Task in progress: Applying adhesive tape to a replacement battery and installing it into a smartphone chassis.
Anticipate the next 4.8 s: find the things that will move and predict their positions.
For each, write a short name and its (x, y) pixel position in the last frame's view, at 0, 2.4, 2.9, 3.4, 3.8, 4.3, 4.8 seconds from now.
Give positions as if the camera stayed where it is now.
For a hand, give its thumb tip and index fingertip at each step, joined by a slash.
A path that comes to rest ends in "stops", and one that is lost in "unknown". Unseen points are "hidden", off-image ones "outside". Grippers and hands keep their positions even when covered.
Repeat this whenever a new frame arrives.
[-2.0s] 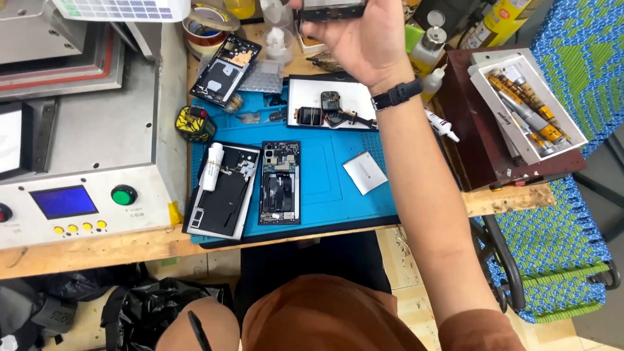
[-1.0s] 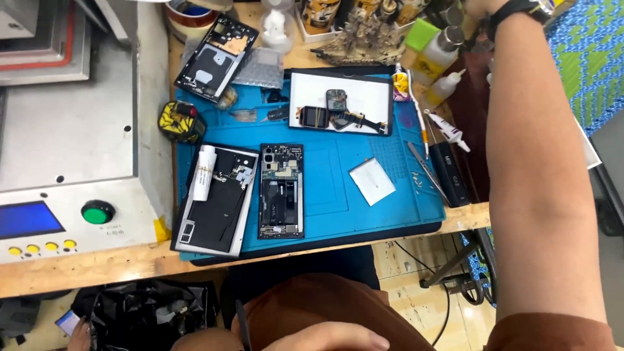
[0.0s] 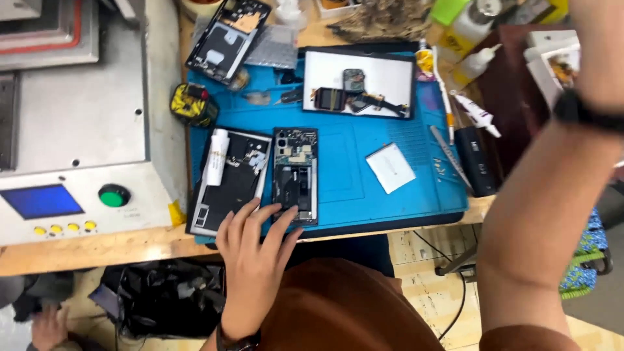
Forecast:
silver replacement battery: (390, 168) (390, 168) (390, 168) (390, 168) (390, 168) (406, 164) (396, 229)
left hand: (298, 233)/(294, 213) (305, 157)/(310, 144) (301, 149)/(298, 143) (268, 118)/(246, 136) (278, 134)/(270, 108) (348, 231)/(343, 205) (391, 232)/(391, 227)

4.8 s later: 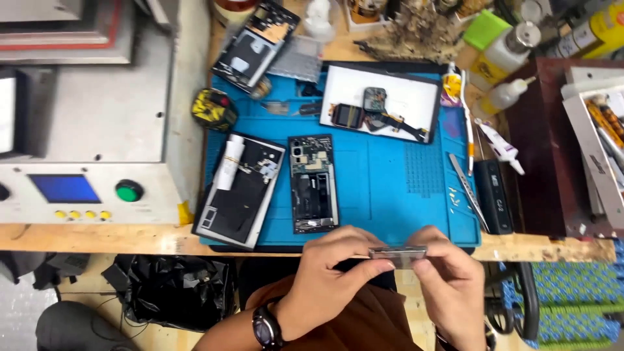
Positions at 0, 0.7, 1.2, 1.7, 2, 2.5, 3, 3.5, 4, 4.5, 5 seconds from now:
silver replacement battery: (398, 254) (385, 203) stops
thin roll of adhesive tape: hidden hidden hidden hidden outside outside (394, 344) (381, 298) (406, 343) (428, 310) (408, 320)
left hand: (389, 260)/(390, 255) outside outside outside outside outside/(403, 337) (367, 342)/(393, 295) (348, 317)/(374, 315) outside/(393, 318) (383, 317)/(403, 291) (384, 320)/(398, 298)
right hand: (416, 259)/(411, 256) (385, 234)/(394, 207) (410, 233)/(412, 210) (406, 236)/(405, 215) (423, 240)/(422, 214) (452, 333)/(430, 315) (422, 324)/(405, 309) (411, 273)/(400, 272) (430, 304)/(415, 292) (458, 286)/(443, 271) (422, 319)/(411, 300)

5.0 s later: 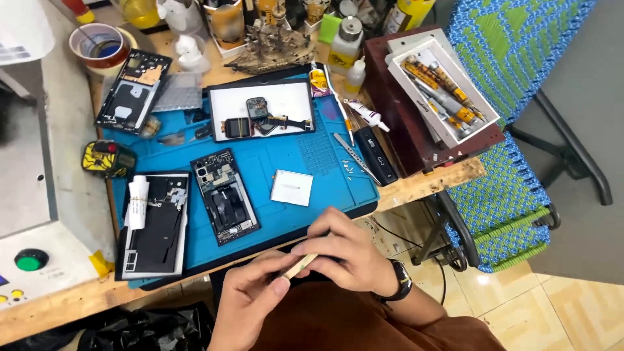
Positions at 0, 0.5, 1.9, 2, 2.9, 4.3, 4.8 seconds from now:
thin roll of adhesive tape: (300, 266) (312, 267) (245, 275) (222, 283) (151, 349) (161, 350) (169, 341)
brass-handled scissors: outside outside outside outside hidden (306, 255) (299, 245)
left hand: (290, 276)/(301, 256) (294, 283)/(296, 274) (244, 297)/(227, 269) (227, 302)/(208, 277) (120, 325)/(121, 318) (142, 303)/(155, 281) (163, 292)/(169, 275)
right hand: (308, 261)/(297, 249) (310, 269)/(297, 255) (252, 325)/(233, 272) (238, 322)/(211, 279) outside (324, 272)/(295, 252) (320, 263)/(289, 241)

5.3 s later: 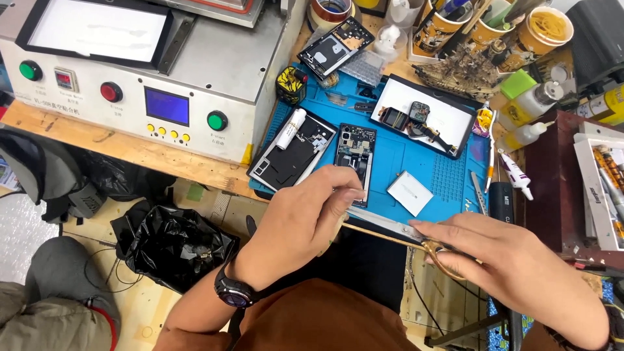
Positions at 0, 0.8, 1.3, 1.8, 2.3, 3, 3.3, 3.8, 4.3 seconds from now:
thin roll of adhesive tape: (333, 230) (358, 254) (371, 241) (325, 329) (324, 321) (334, 319) (345, 316) (360, 298) (368, 276)
brass-handled scissors: (419, 237) (399, 208) (422, 202) (355, 290) (408, 316) (408, 313) (424, 294) (420, 286) (418, 281)
short strip of tape: hidden hidden hidden hidden hidden hidden hidden (338, 256) (357, 227)
left hand: (350, 196)/(357, 189) (360, 257)/(346, 202) (361, 225)/(339, 194) (320, 283)/(306, 265) (324, 270)/(314, 267) (343, 268)/(331, 262) (346, 267)/(331, 259) (345, 290)/(324, 244) (343, 267)/(327, 240)
right hand: (438, 261)/(411, 222) (390, 224)/(393, 198) (402, 220)/(416, 202) (347, 312)/(352, 290) outside/(412, 312) (432, 334)/(410, 325) (447, 338)/(416, 294) (386, 297)/(402, 285) (392, 283)/(411, 274)

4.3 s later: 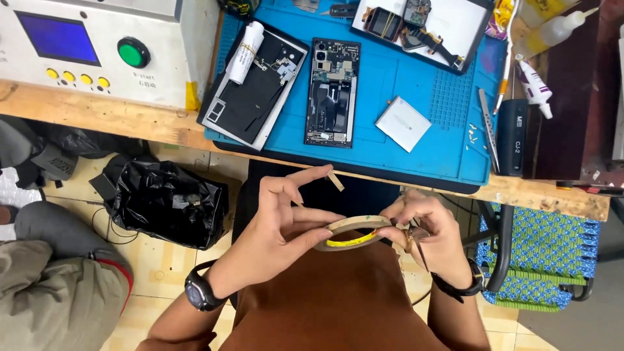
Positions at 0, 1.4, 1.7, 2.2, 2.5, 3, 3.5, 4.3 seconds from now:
thin roll of adhesive tape: (353, 233) (321, 263) (317, 260) (311, 275) (307, 279) (318, 278) stops
brass-handled scissors: (410, 237) (370, 239) (355, 229) (334, 235) (371, 249) (392, 263) (384, 267) (384, 267)
short strip of tape: (335, 181) (311, 212) (309, 213) (311, 203) (307, 201) (318, 200) (326, 205) (327, 202)
left hand: (322, 229)/(299, 203) (310, 243)/(294, 220) (308, 249)/(295, 223) (302, 235)/(291, 228) (305, 236)/(295, 236) (318, 233)/(301, 231) (321, 236)/(296, 220) (323, 232)/(297, 213)
right hand: (382, 233)/(403, 223) (345, 252)/(359, 237) (333, 245)/(344, 233) (316, 257)/(318, 240) (365, 280)/(353, 245) (404, 277)/(362, 255) (406, 269)/(350, 256) (390, 278)/(347, 254)

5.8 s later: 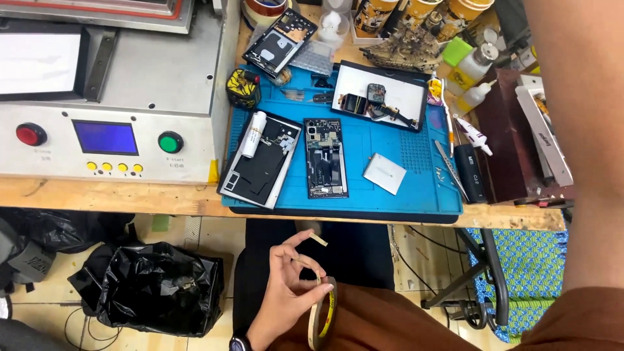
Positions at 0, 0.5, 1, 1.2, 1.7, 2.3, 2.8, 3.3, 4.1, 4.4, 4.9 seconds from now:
thin roll of adhesive tape: (322, 314) (305, 308) (300, 310) (308, 312) (367, 59) hidden hidden hidden hidden hidden hidden
short strip of tape: (319, 239) (298, 239) (288, 241) (277, 241) (252, 262) (230, 254) (272, 227) (381, 225) (339, 195) (332, 176) (356, 118)
short strip of tape: (301, 262) (279, 263) hidden hidden hidden hidden (264, 246) (381, 248) (435, 126) (423, 150) (449, 164)
short strip of tape: (318, 278) (298, 277) (288, 287) (283, 293) (247, 303) (230, 306) (270, 294) (378, 279) hidden hidden hidden
left hand: (329, 284)/(300, 259) (308, 282)/(278, 259) (301, 285)/(267, 265) (284, 280)/(253, 264) (236, 269)/(216, 269) (205, 282)/(210, 284) (244, 286)/(255, 253) (371, 274)/(377, 245) (360, 242)/(355, 216) (366, 216)/(372, 200) (404, 195)/(384, 154)

